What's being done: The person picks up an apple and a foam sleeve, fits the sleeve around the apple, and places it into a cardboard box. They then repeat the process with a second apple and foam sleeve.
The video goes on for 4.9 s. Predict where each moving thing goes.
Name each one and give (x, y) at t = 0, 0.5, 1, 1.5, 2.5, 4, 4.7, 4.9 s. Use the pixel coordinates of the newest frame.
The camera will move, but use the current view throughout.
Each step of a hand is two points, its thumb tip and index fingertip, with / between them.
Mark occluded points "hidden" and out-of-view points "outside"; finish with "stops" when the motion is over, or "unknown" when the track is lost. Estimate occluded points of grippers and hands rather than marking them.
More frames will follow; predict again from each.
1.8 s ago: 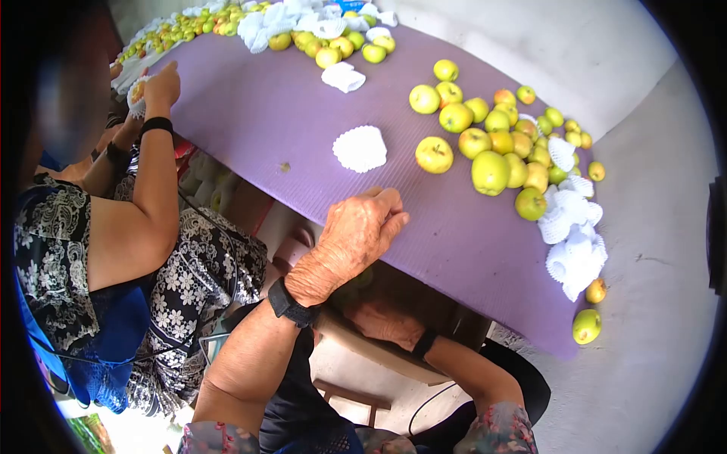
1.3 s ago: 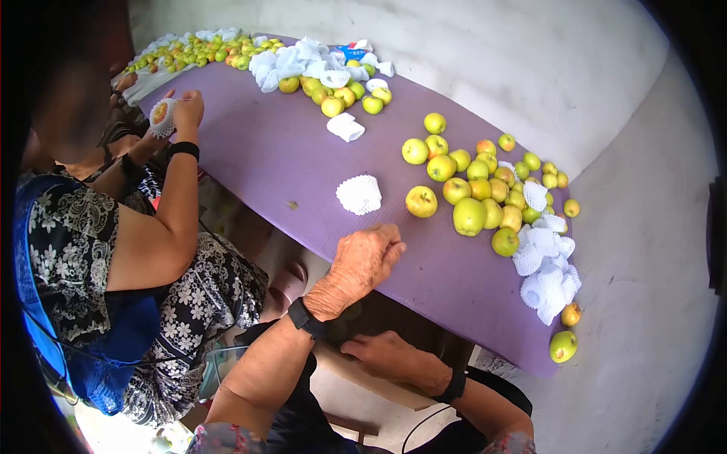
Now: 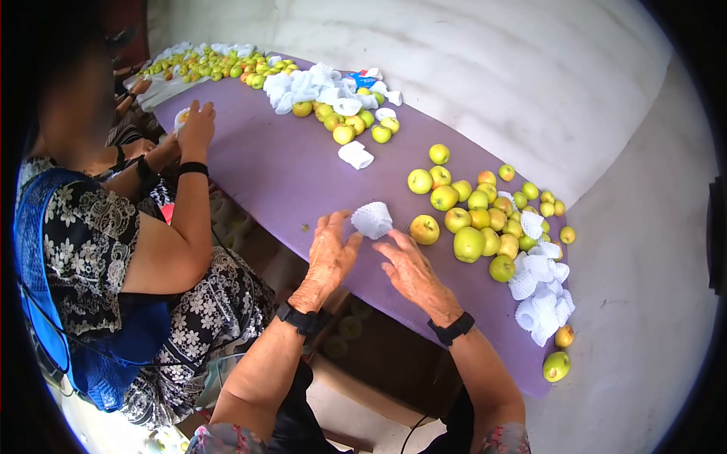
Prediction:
white foam net sleeve: (371, 220) (376, 220) (419, 283) (439, 281) (456, 287) (427, 277) stops
left hand: (354, 234)/(345, 215) (356, 226)/(353, 214) (424, 266)/(423, 259) (441, 264)/(442, 258) (446, 278)/(453, 263) (422, 271)/(420, 258) (406, 271)/(402, 259) (406, 274)/(402, 262)
right hand: (384, 264)/(378, 245) (377, 242)/(379, 224) (424, 290)/(435, 268) (449, 291)/(455, 276) (470, 280)/(469, 274) (436, 279)/(445, 261) (443, 280)/(450, 271) (440, 284)/(450, 272)

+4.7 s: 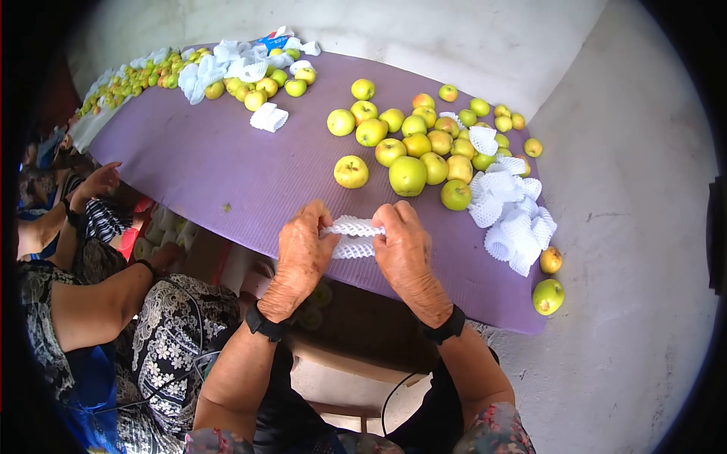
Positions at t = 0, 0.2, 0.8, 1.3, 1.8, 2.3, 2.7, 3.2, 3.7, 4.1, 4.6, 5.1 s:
white foam net sleeve: (353, 237) (353, 236) (365, 265) (357, 258) (354, 259) (355, 258) (331, 237) (315, 230) (306, 227) stops
left hand: (333, 235)/(323, 224) (333, 239)/(323, 228) (362, 262)/(360, 235) (351, 250)/(348, 239) (347, 248)/(344, 236) (355, 247)/(349, 232) (321, 227)/(312, 221) (302, 220)/(292, 216) (292, 219)/(282, 213) (287, 228)/(277, 223) (286, 226)/(276, 219) (291, 223)/(281, 219)
right hand: (379, 235)/(382, 224) (377, 240)/(383, 224) (378, 253)/(384, 243) (374, 251)/(376, 239) (370, 252)/(372, 242) (367, 252)/(370, 239) (383, 237)/(391, 224) (444, 208)/(448, 184) (424, 213)/(426, 187) (437, 205)/(438, 183) (372, 180)/(368, 163) (354, 170)/(354, 152)

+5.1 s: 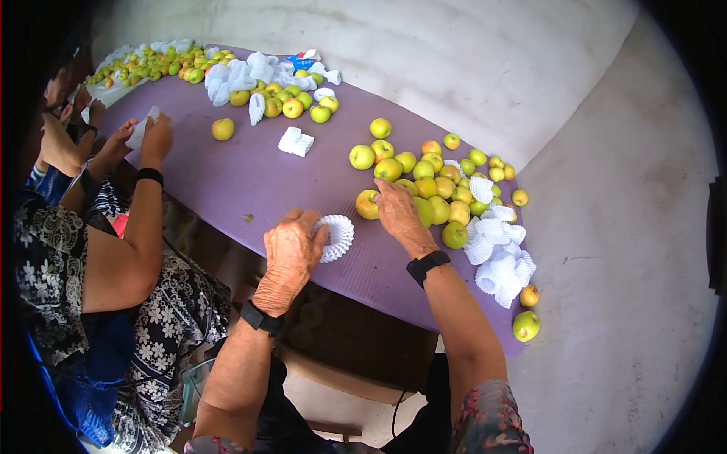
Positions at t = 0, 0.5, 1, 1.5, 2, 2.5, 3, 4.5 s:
white foam net sleeve: (334, 238) (337, 235) (334, 229) (346, 233) (385, 253) (385, 256) (384, 252) (386, 258)
yellow apple with red blush: (368, 204) (365, 209) (364, 212) (387, 231) (418, 249) (397, 256) (392, 261) (384, 258)
left hand: (324, 229)/(315, 224) (326, 227)/(318, 220) (323, 223)/(313, 217) (335, 227)/(325, 221) (377, 248)/(368, 241) (376, 245)/(373, 241) (377, 239)/(371, 239) (399, 260)/(385, 231)
right hand: (376, 196)/(378, 182) (367, 212)/(372, 197) (364, 221)/(370, 195) (391, 233)/(386, 221) (423, 262)/(417, 233) (407, 268)/(397, 239) (398, 274)/(396, 246) (411, 253)/(399, 245)

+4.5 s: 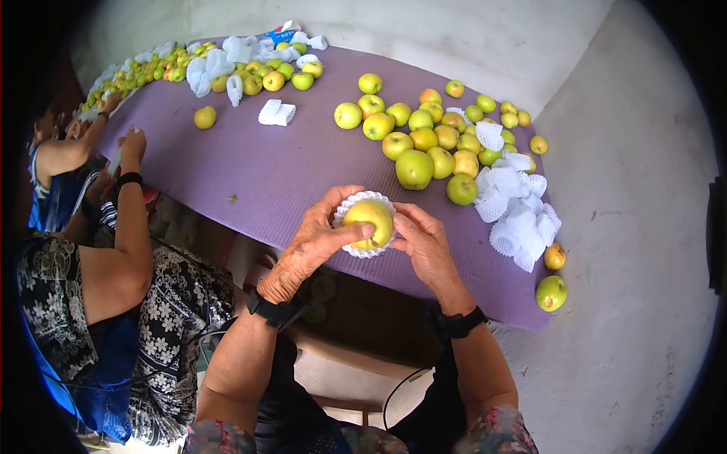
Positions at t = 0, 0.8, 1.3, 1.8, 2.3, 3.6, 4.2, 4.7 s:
white foam net sleeve: (366, 225) (369, 226) (378, 218) (374, 228) (377, 236) (365, 213) (377, 224) (377, 223)
yellow apple with red blush: (368, 225) (368, 226) (377, 218) (372, 228) (377, 237) (365, 213) (375, 226) (375, 226)
left hand: (374, 227)/(363, 194) (374, 234)/(363, 199) (359, 203)/(364, 197) (346, 212)/(348, 192) (377, 226)/(368, 211) (354, 199)/(358, 193) (360, 208)/(364, 203) (357, 210)/(356, 200)
right hand: (397, 216)/(385, 208) (398, 219)/(395, 209) (370, 239)/(391, 191) (367, 237)/(381, 206) (377, 243)/(384, 207) (372, 246)/(407, 189) (361, 255)/(390, 195) (361, 252)/(390, 194)

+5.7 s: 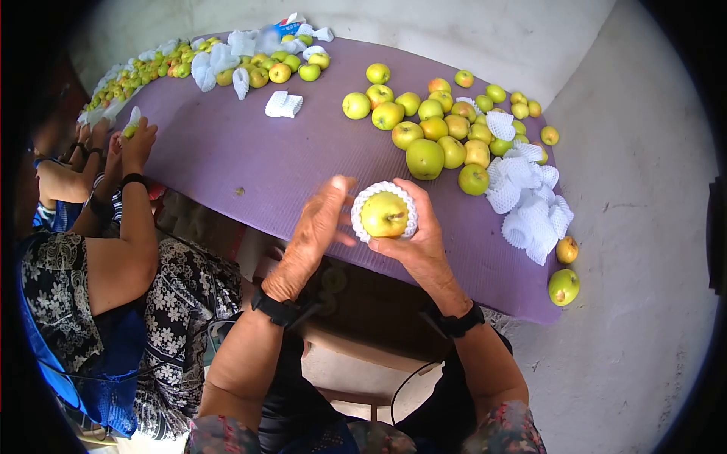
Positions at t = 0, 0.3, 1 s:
white foam net sleeve: (384, 213) (374, 220) (364, 228)
yellow apple with red blush: (384, 215) (374, 223) (374, 230)
left hand: (344, 180)/(358, 189) (341, 185)/(384, 205) (356, 193)/(383, 207)
right hand: (371, 244)/(392, 185) (363, 253)/(385, 188) (364, 250)/(374, 193)

